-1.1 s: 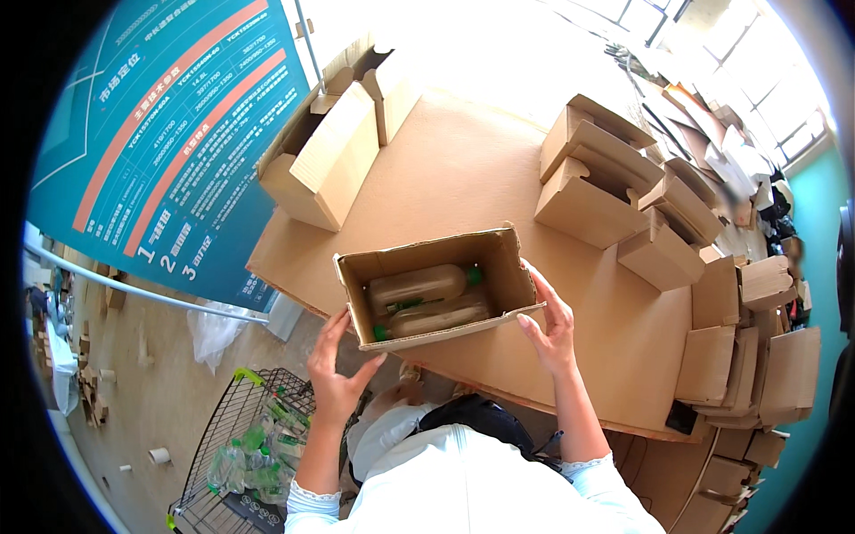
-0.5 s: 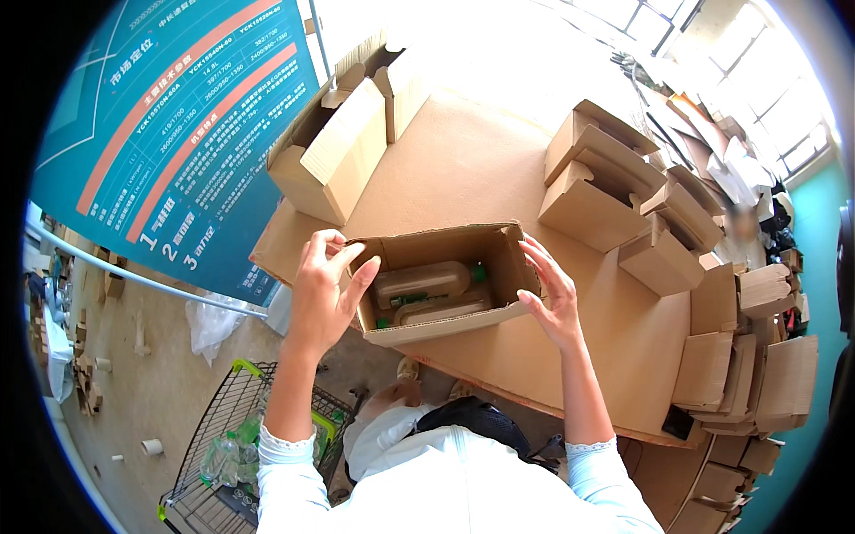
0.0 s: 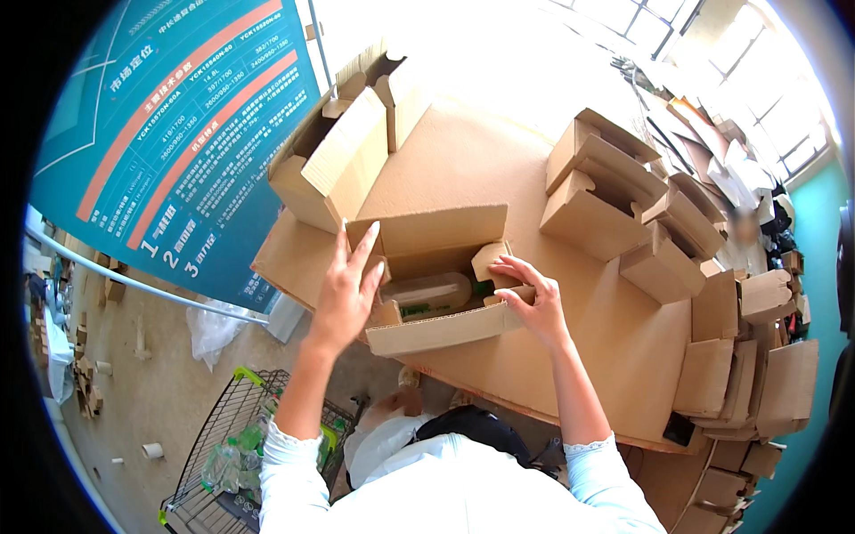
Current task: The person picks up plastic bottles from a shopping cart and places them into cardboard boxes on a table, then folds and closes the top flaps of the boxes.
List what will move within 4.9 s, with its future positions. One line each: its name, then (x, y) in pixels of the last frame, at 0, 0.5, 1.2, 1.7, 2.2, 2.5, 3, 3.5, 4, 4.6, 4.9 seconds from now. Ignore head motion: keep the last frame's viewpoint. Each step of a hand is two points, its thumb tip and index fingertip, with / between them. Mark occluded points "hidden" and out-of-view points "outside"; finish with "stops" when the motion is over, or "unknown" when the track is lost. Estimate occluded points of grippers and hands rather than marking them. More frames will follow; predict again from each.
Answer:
cardboard box with flaps: (433, 283) (434, 295) (436, 298) (451, 244) (487, 136) (498, 124) (505, 120) stops
left hand: (380, 268)/(376, 226) (362, 291)/(362, 251) (391, 332)/(363, 288) (413, 278)/(386, 233) (457, 129)/(440, 102) (469, 111)/(454, 88) (479, 117)/(462, 88) (308, 179)/(262, 161) (318, 189)/(285, 171) (343, 202)/(288, 171) (325, 223)/(291, 170)
right hand: (495, 295)/(503, 257) (502, 279)/(510, 232) (508, 276)/(504, 250) (520, 232)/(517, 212) (545, 142)/(547, 131) (556, 130)/(558, 120) (552, 133)/(553, 115) (400, 119)/(407, 95) (363, 132)/(371, 107) (369, 125)/(392, 122) (386, 143)/(407, 150)

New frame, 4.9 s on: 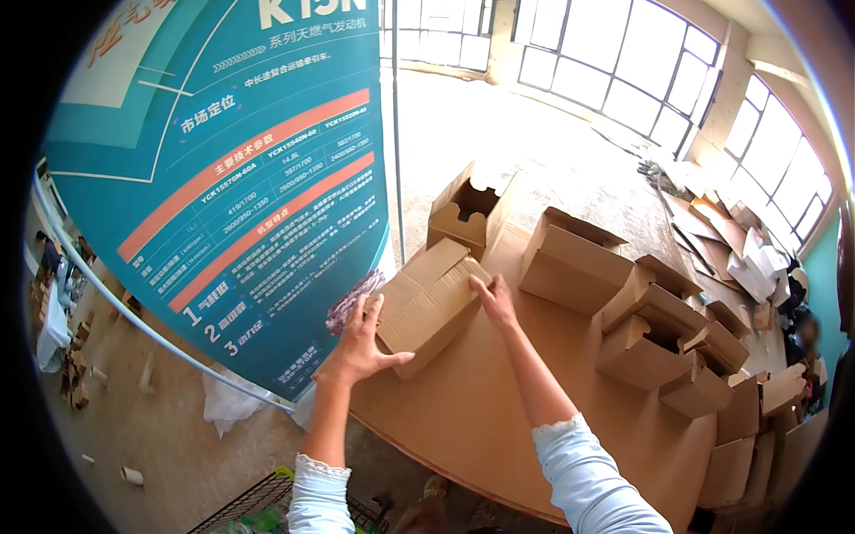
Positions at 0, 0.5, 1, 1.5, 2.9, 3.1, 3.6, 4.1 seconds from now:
cardboard box with flaps: (426, 304) (448, 359) (476, 376) (556, 343) (577, 318) stops
cardboard box with flaps: (473, 212) (473, 212) (473, 212) (473, 212) (468, 216) (463, 220) (452, 278) (428, 401)
left hand: (411, 359)/(376, 295) (398, 332)/(401, 308) (416, 356)/(415, 327) (517, 311)/(513, 290) (491, 234)/(476, 233) (480, 232)/(467, 239) (439, 301)/(422, 319) (407, 466)/(407, 461)
right hand: (468, 280)/(483, 286) (497, 378)/(519, 364) (534, 375)/(542, 350) (614, 340)/(616, 327) (622, 382)/(627, 353) (623, 449)/(629, 424) (547, 458)/(546, 433) (519, 427)/(545, 380)

